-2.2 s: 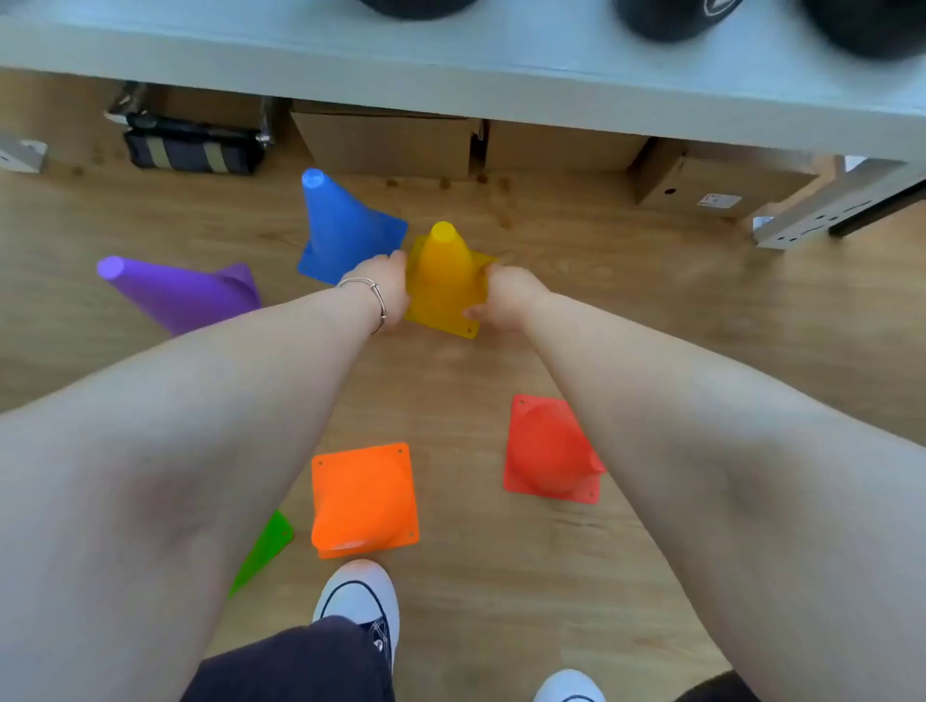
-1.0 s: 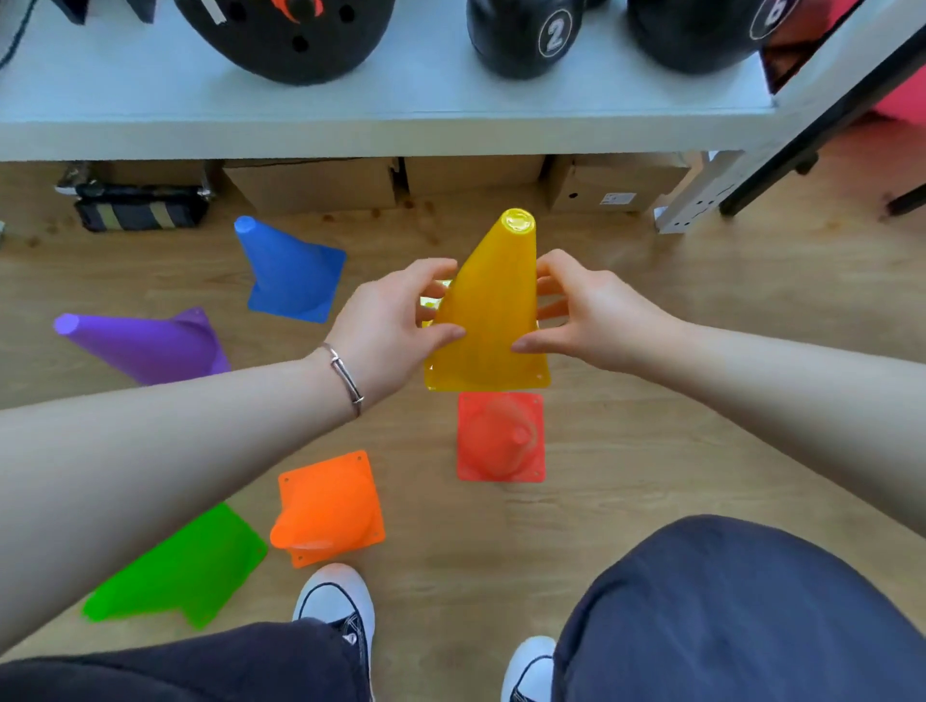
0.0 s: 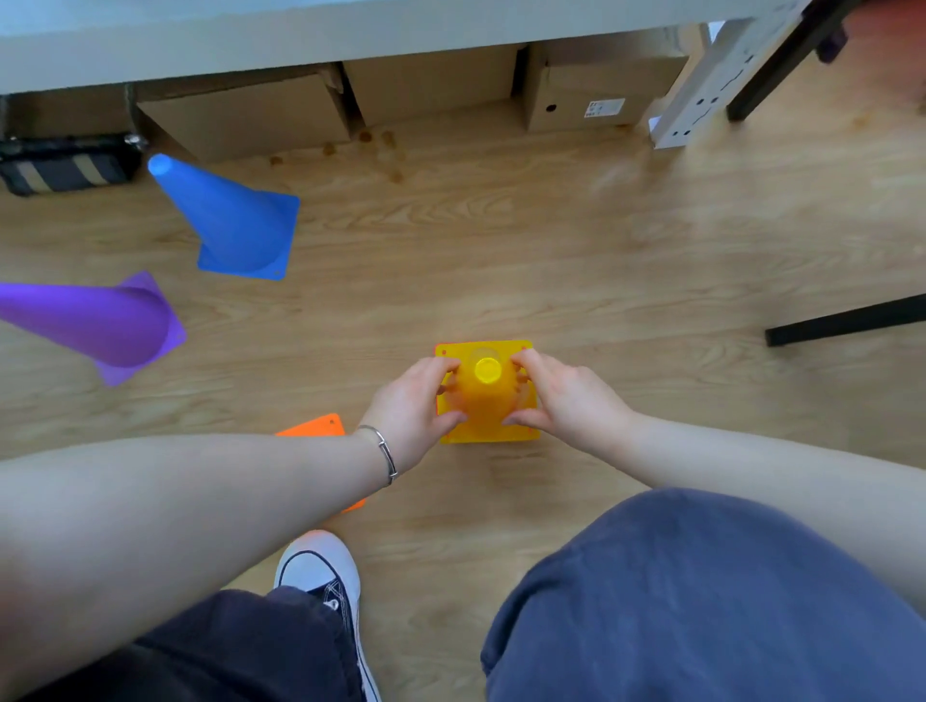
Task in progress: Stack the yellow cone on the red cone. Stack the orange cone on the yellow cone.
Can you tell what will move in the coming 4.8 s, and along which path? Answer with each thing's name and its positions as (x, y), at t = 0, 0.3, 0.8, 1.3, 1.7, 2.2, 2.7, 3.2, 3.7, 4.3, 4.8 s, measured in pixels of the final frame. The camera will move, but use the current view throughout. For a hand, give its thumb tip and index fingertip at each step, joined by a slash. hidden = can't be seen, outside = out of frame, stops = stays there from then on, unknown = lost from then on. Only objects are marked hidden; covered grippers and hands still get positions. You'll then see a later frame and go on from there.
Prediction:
yellow cone: (486, 391) (484, 388) (455, 289) (446, 261) (431, 271) stops
orange cone: (318, 428) (318, 428) (318, 428) (318, 428) (318, 428) (318, 428) (318, 428) (299, 476) (270, 408) (195, 147) (402, 165)
left hand: (464, 417)/(455, 366) (463, 416)/(456, 368) (440, 316)/(427, 271) (435, 285)/(420, 237) (405, 259)/(385, 208) (272, 194)/(216, 130) (148, 397)/(90, 341) (234, 503)/(243, 469) (256, 454)/(219, 405) (171, 193)/(107, 118) (380, 191)/(353, 121)
right hand: (505, 423)/(519, 366) (502, 422)/(517, 369) (474, 312)/(483, 257) (462, 287)/(477, 233) (504, 247)/(505, 203) (373, 170)/(360, 90) (275, 332)/(246, 281) (339, 491)/(334, 435) (299, 431)/(296, 363) (247, 179)/(233, 90) (432, 200)/(431, 126)

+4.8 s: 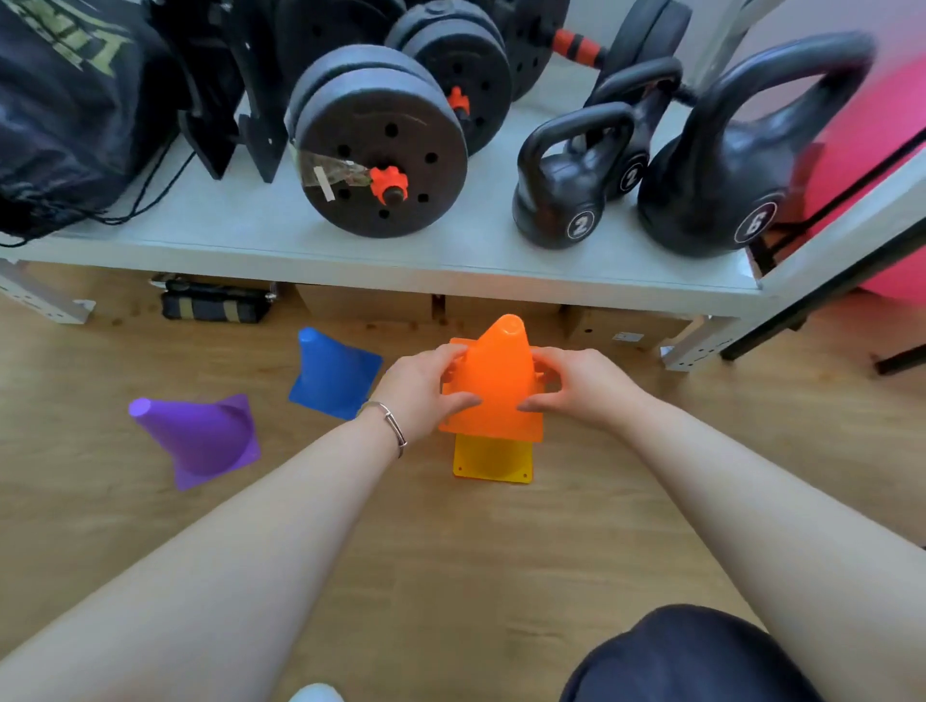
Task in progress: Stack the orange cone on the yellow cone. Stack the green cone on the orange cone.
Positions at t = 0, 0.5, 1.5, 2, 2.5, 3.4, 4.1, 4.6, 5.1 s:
orange cone: (496, 381) (500, 420) (493, 440) stops
green cone: (193, 668) (193, 668) (193, 668) (193, 668) (193, 668) (180, 659) (246, 507) (416, 387) (507, 404)
left hand: (480, 398)/(467, 345) (486, 439)/(477, 394) (451, 435)/(460, 388) (373, 382)/(351, 328) (144, 536)/(92, 480) outside/(136, 658) (243, 541)/(216, 485) (396, 409)/(380, 351) (479, 416)/(474, 368)
right hand: (515, 410)/(517, 354) (513, 443)/(518, 395) (537, 432)/(541, 385) (478, 368)/(485, 316) (288, 439)/(276, 383) (228, 652)/(201, 591) (295, 510)/(286, 440) (448, 412)/(458, 342) (521, 430)/(532, 373)

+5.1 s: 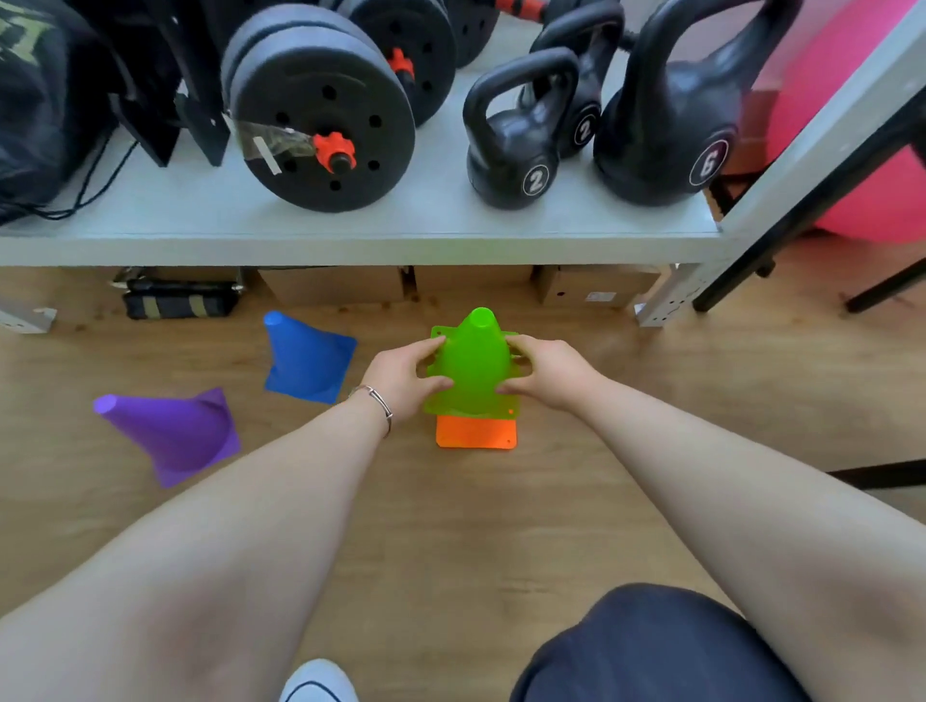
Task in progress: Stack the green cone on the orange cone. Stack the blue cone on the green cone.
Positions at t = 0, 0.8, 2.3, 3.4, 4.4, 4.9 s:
green cone: (475, 366) (480, 406) (469, 417) stops
blue cone: (304, 358) (304, 358) (304, 358) (317, 356) (469, 353) (473, 386)
left hand: (451, 383)/(443, 337) (462, 424)/(449, 385) (261, 372)/(235, 328) (295, 377)/(288, 341) (443, 375)/(434, 330) (453, 401)/(445, 366)
right hand: (494, 393)/(502, 337) (497, 428)/(505, 381) (368, 352)/(367, 306) (329, 374)/(349, 331) (485, 381)/(495, 321) (487, 409)/(492, 362)

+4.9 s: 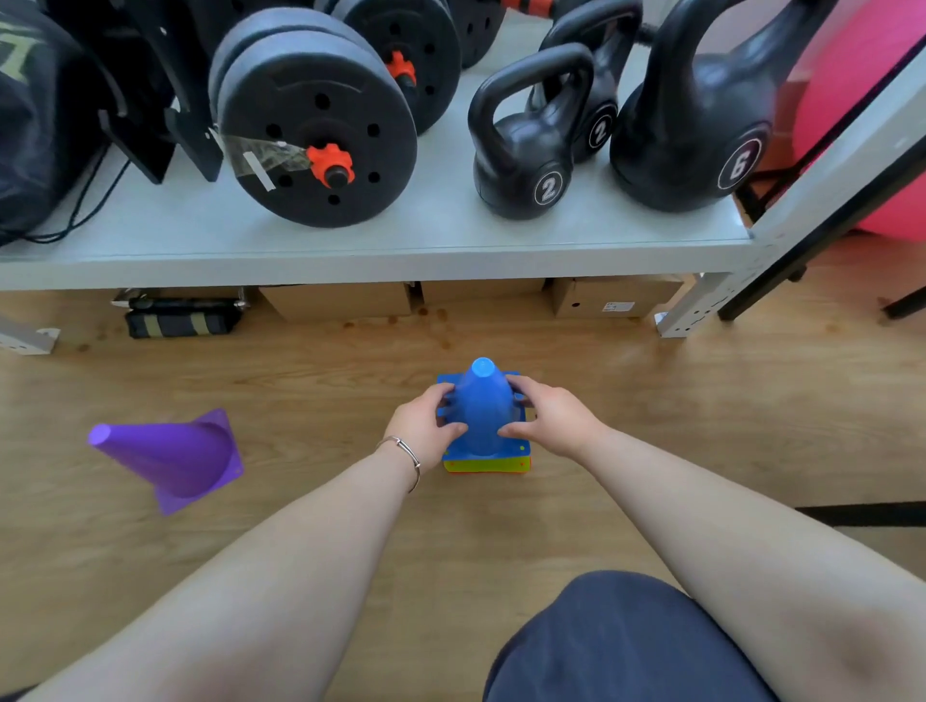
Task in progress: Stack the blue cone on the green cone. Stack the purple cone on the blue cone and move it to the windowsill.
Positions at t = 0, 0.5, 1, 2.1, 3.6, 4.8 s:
blue cone: (483, 410) (489, 427) (489, 427) (465, 438) stops
purple cone: (176, 454) (176, 454) (176, 454) (176, 454) (243, 439) (479, 354)
left hand: (462, 425)/(453, 385) (466, 437)/(462, 405) (462, 425)/(453, 392) (159, 447)/(111, 398) (214, 468)/(197, 431) (449, 381)/(451, 319)
right hand: (499, 433)/(503, 380) (505, 452)/(514, 401) (523, 435)/(520, 387) (289, 395)/(272, 336) (254, 454)/(256, 410) (503, 382)/(506, 321)

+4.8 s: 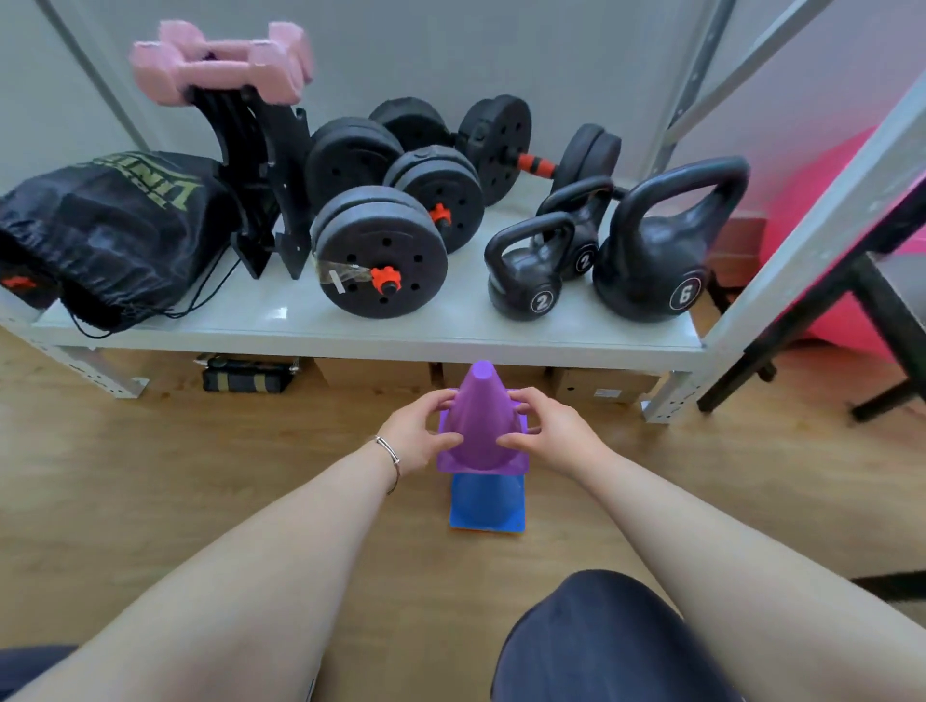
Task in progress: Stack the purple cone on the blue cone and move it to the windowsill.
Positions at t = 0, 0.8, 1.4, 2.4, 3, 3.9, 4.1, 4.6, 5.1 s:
blue cone: (488, 501) (488, 501) hidden hidden (507, 495) hidden hidden hidden hidden
purple cone: (482, 421) (495, 485) (494, 486) (499, 494) (523, 444) hidden hidden hidden hidden
left hand: (457, 440)/(463, 393) (477, 503)/(476, 463) (477, 505)/(474, 466) (467, 481)/(467, 481) (471, 441)/(508, 432) unknown
right hand: (497, 443)/(504, 397) (509, 505)/(515, 468) (502, 511)/(513, 471) (526, 485)/(531, 497) (568, 479)/(549, 451) unknown

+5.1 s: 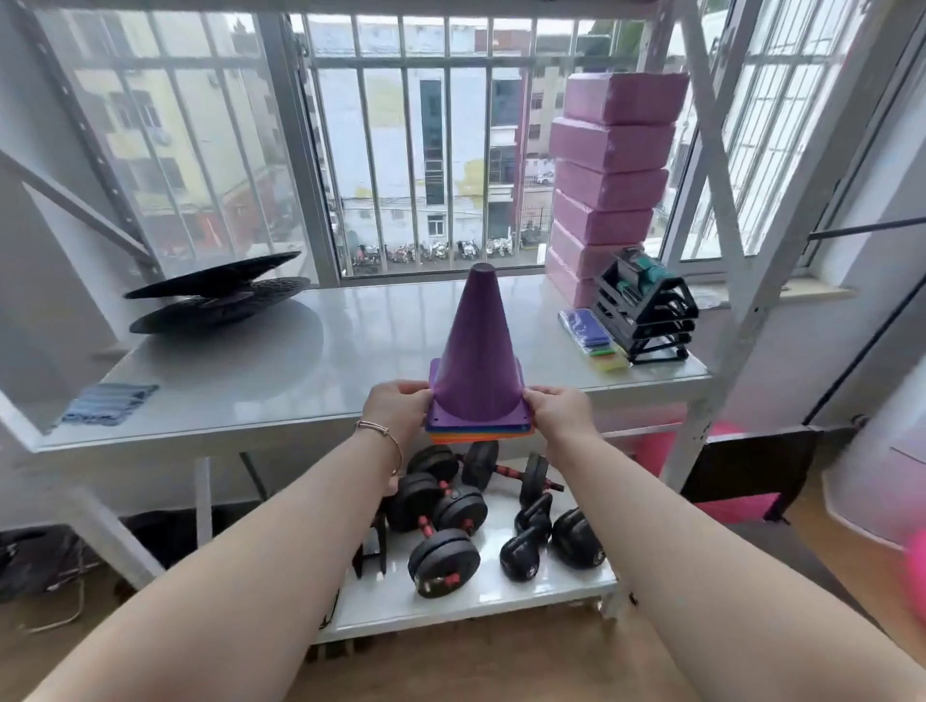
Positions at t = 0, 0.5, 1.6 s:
orange cone: (477, 437) (481, 376) (479, 311)
blue cone: (477, 430) (480, 370) (479, 307)
purple cone: (479, 358) (476, 314) (475, 270)
left hand: (437, 397)/(446, 391) (446, 345)/(453, 340) (451, 304)/(463, 299)
right hand: (521, 397)/(515, 397) (516, 345)/(509, 341) (502, 295)/(496, 301)

